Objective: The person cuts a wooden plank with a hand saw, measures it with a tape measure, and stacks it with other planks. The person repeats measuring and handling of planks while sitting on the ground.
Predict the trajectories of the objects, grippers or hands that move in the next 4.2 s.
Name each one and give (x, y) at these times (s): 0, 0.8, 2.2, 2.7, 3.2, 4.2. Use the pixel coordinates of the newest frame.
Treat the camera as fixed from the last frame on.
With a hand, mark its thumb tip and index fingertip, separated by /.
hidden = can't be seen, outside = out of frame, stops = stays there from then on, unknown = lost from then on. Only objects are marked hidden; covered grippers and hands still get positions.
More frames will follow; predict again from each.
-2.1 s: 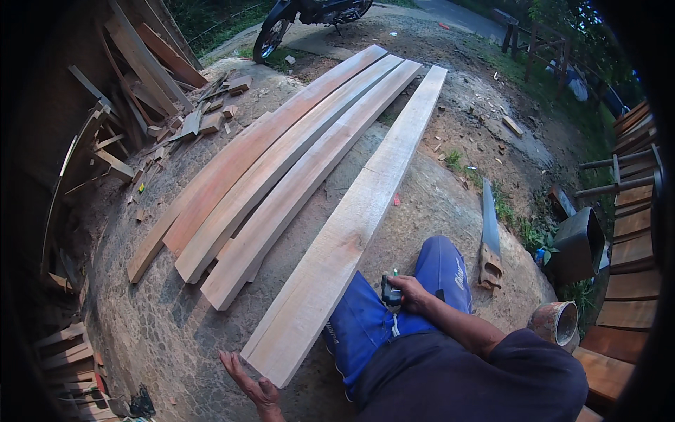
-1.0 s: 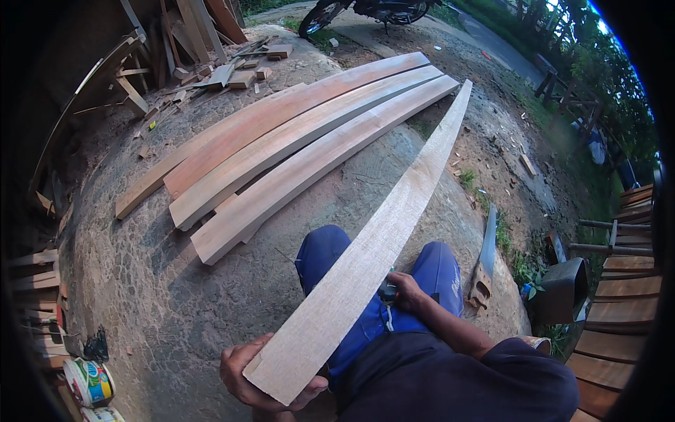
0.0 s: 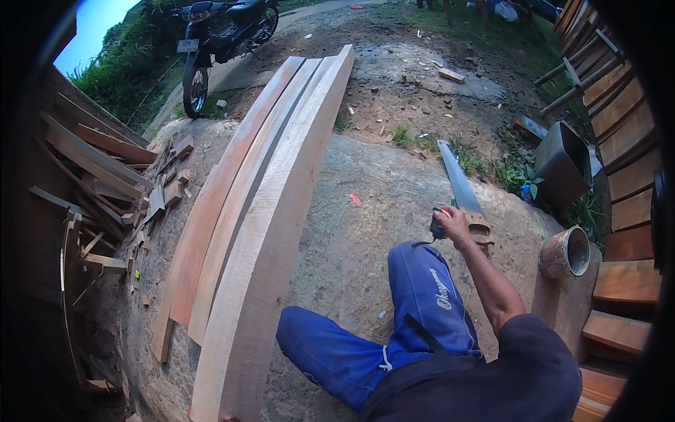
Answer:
pale wooden plank: (290, 190) (245, 113) hidden hidden outside outside
left hand: (224, 415)/(199, 413) (121, 393)/(74, 362) unknown
right hand: (434, 212)/(438, 209) (419, 243)/(425, 229) unknown

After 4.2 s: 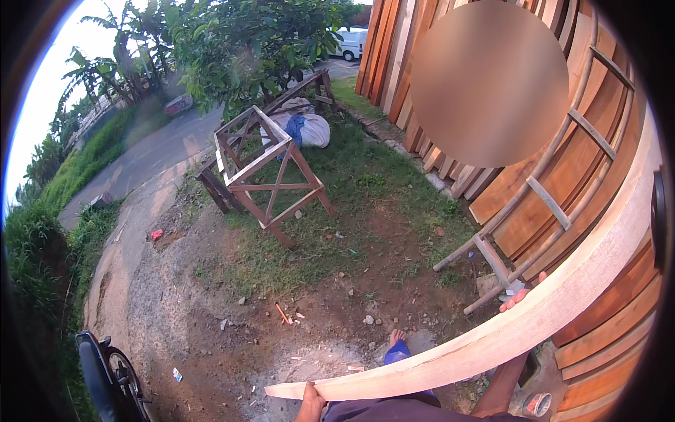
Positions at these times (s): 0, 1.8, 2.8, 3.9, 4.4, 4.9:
pale wooden plank: (506, 332) (430, 88) (402, 42) (414, 19) (399, 29) (399, 29)
left hand: (314, 375)/(323, 375) (402, 94)/(401, 98) (406, 68)/(409, 62) (392, 57)/(395, 56) (374, 58)/(374, 60) (370, 54)/(369, 55)
right hand: (548, 296)/(536, 269) (467, 59)/(461, 57) (426, 28)/(435, 26) (415, 30)/(422, 34) (420, 31)/(430, 36) (420, 30)/(426, 30)

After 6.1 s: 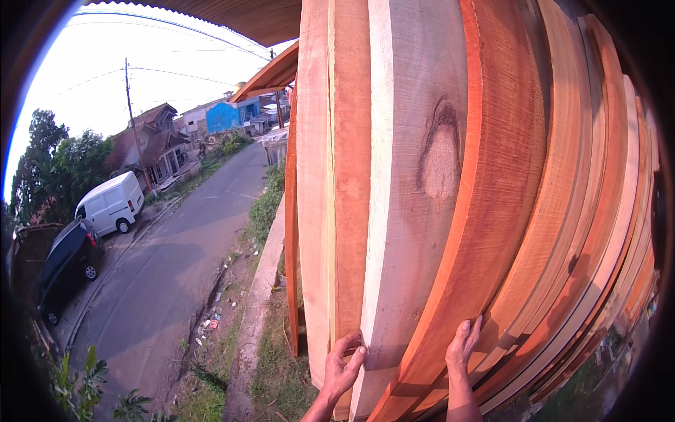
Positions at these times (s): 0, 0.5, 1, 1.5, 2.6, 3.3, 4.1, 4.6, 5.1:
pinkish-brown plank with a bark edge: (313, 200) (313, 200) (313, 200) (313, 200) (295, 131) (209, 226) (201, 244) (243, 299) (319, 387)
left hand: (364, 348)/(358, 335) (371, 368)/(366, 350) (379, 392)/(373, 369) (295, 328)/(295, 319) (291, 214)/(301, 232) (229, 237)/(252, 238) (220, 248)/(251, 248) (247, 309)/(288, 288) (269, 404)/(275, 354)
right hand: (466, 322)/(477, 312) (483, 318)/(488, 304) (494, 312)/(500, 299) (485, 318)/(506, 301) (339, 228)/(357, 222) (274, 257)/(268, 242) (229, 306)/(260, 249) (272, 342)/(328, 311) outside/(404, 374)

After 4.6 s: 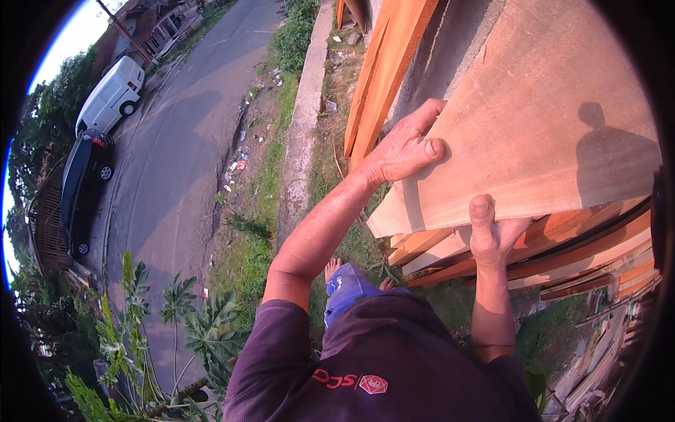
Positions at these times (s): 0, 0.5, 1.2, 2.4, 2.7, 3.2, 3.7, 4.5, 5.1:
pinkish-brown plank with a bark edge: (517, 142) (495, 260) (449, 304) (488, 321) (440, 306) (368, 269) (425, 270) (386, 285) (315, 237)
left hand: (443, 148)/(449, 116) (448, 290)/(444, 212) (372, 264)/(365, 235) (292, 215)/(292, 215) (275, 203)/(275, 199) (262, 226)/(250, 202) (361, 249)/(346, 212) (396, 242)/(415, 240) (418, 288)/(417, 257)
right hand: (471, 200)/(530, 163) (591, 311)/(590, 258) (554, 330)/(554, 296) (487, 320)/(490, 297) (447, 320)/(449, 300) (456, 323)/(453, 304) (481, 323)/(489, 304) (466, 302)/(467, 286) (499, 311)/(508, 310)

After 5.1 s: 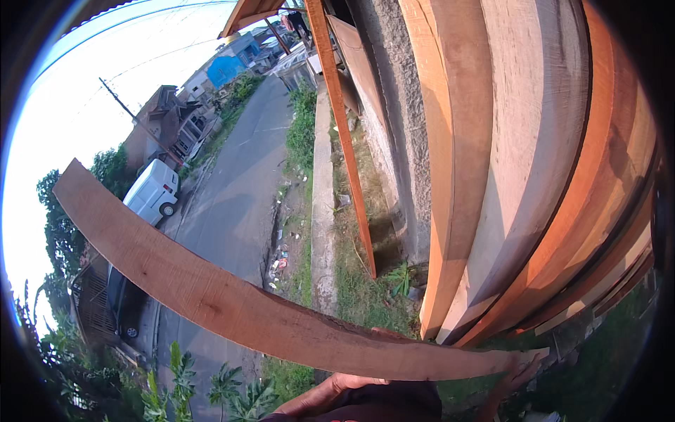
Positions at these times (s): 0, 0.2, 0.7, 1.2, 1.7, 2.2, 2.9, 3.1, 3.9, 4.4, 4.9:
pinkish-brown plank with a bark edge: (301, 335) (313, 328) (298, 283) (340, 258) (406, 250) (375, 67) (281, 79) (297, 48) (399, 38) (393, 76) (353, 177)
left hand: (385, 372)/(392, 343) (384, 378)/(388, 341) (339, 350)/(348, 319) (303, 316)/(338, 286) (256, 280)/(302, 204) (316, 140)/(351, 112) (246, 161)/(289, 141) (253, 120)/(289, 108) (368, 92)/(368, 93) (358, 100)/(364, 91) (320, 169)/(331, 153)
right hand: (519, 367)/(533, 360) (481, 372)/(497, 344) (433, 369)/(453, 331) (362, 348)/(404, 298) (368, 351)/(441, 283) (383, 254)/(454, 189) (315, 233)/(359, 177) (326, 179)/(361, 129) (429, 283)/(454, 265) (427, 312)/(449, 302) (469, 338)/(468, 331)

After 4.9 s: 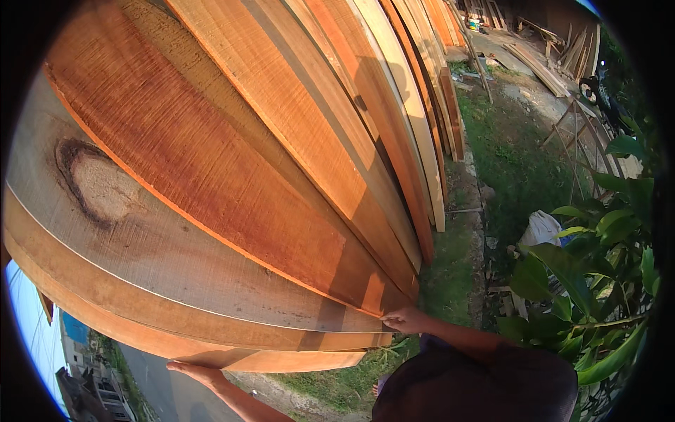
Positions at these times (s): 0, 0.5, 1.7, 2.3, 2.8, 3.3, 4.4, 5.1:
pale wooden plank: (406, 90) (406, 90) (406, 90) (406, 90) (349, 17) (414, 45) (479, 66) (453, 3)
left hand: (168, 371)/(166, 350) (285, 366)/(268, 359) (405, 143)/(387, 139) (354, 89)/(339, 95) (341, 92)/(331, 110) (345, 82)/(332, 107) (377, 70)/(358, 95) (357, 121)/(340, 150)
right hand: (387, 323)/(382, 319) (424, 300)/(423, 298) (442, 201)/(439, 205) (403, 75)/(393, 74) (391, 63)/(385, 76) (422, 59)/(406, 67) (466, 58)/(466, 67) (452, 67)/(442, 75)

